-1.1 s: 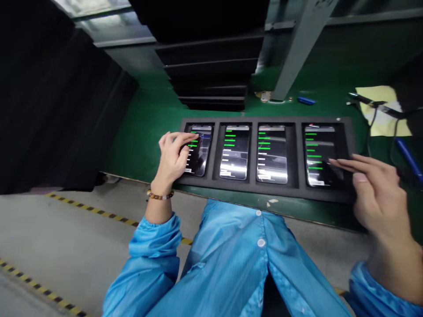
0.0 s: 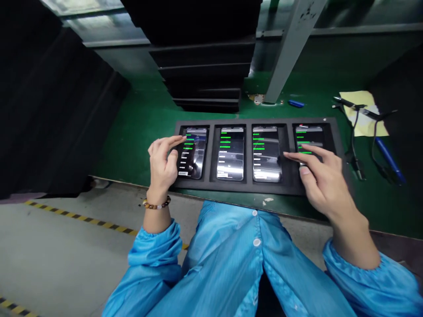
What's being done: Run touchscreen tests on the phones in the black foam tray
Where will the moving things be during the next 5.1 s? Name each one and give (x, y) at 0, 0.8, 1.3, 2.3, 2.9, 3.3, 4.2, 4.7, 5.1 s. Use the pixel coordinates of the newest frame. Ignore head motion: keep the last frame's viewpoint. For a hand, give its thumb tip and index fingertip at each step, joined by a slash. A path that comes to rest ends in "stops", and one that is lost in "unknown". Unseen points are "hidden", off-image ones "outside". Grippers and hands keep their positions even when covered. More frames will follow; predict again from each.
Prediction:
black smartphone: (193, 153) (193, 153) (193, 153) (193, 153) (194, 154) (182, 148) (187, 153) stops
left hand: (175, 151)/(185, 139) (174, 161)/(186, 155) (178, 158)/(185, 147) (195, 162)/(190, 142) (204, 160)/(193, 134) (186, 154)/(176, 131) (224, 155)/(219, 136) (237, 161)/(232, 138) (238, 161)/(239, 132)
right hand: (302, 168)/(289, 156) (287, 162)/(274, 151) (312, 162)/(299, 149) (313, 158)/(335, 133) (301, 158)/(328, 132) (298, 158)/(328, 134) (296, 153)/(321, 136) (296, 157)/(326, 142) (297, 157)/(329, 136)

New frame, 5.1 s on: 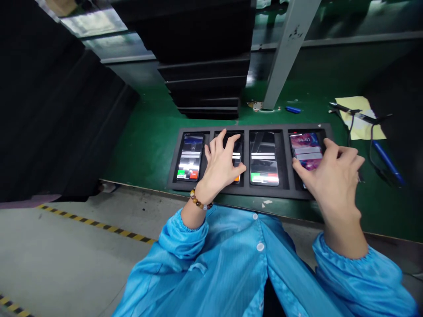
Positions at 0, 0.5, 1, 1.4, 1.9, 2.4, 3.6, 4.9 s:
left hand: (238, 165)/(239, 138) (239, 163)/(237, 138) (238, 162)/(236, 138) (229, 156)/(227, 133) (234, 160)/(233, 136) (234, 158)/(230, 140) (214, 168)/(216, 163) (196, 172)/(197, 167)
right hand: (295, 160)/(325, 141) (317, 168)/(330, 143) (305, 161)/(321, 138) (262, 174)/(272, 153) (254, 178)/(274, 150) (241, 188)/(260, 155) (314, 155)/(336, 138) (270, 192)/(263, 174)

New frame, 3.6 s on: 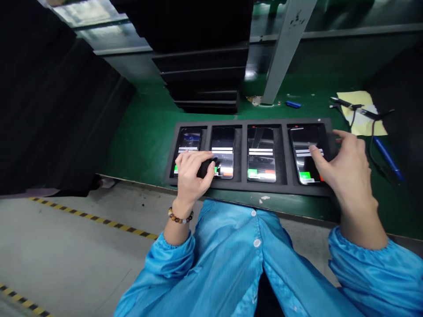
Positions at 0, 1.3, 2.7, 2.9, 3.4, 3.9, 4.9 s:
left hand: (211, 164)/(213, 158) (192, 168)/(194, 162) (169, 156)/(177, 148) (166, 158)/(175, 150) (172, 162)/(182, 156) (171, 161)/(181, 154) (201, 142)/(194, 122)
right hand: (312, 151)/(336, 134) (267, 188)/(261, 170) (264, 175)/(259, 160) (236, 174)/(230, 159) (294, 172)/(287, 155) (321, 172)/(314, 156) (310, 143)/(317, 137)

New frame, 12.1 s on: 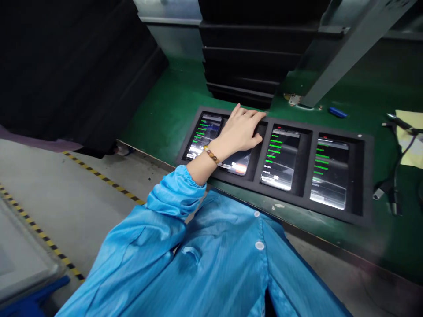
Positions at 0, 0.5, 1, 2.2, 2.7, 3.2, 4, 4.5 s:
left hand: (258, 133)/(265, 114) (194, 114)/(199, 116) (189, 118)/(198, 118) unknown

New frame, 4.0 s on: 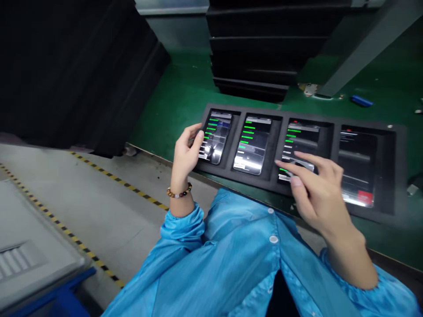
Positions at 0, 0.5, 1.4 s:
left hand: (203, 132)/(203, 126) (208, 135)/(215, 129) (207, 145)/(199, 122)
right hand: (294, 180)/(280, 165) (268, 155)/(262, 143) (317, 182)/(301, 167)

